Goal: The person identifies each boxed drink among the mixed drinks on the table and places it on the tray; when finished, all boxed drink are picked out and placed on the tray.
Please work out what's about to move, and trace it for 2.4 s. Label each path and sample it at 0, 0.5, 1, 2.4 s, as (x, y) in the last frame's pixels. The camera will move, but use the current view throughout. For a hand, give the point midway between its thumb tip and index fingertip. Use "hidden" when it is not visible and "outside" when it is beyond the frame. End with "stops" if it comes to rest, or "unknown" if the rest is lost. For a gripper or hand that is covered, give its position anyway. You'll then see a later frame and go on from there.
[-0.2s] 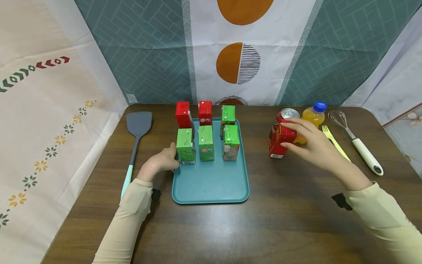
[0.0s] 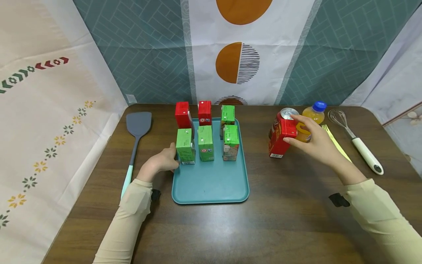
red drink carton: (282, 139) (283, 140) (280, 143) (215, 170)
right hand: (287, 130) (286, 130) (281, 135) (211, 164)

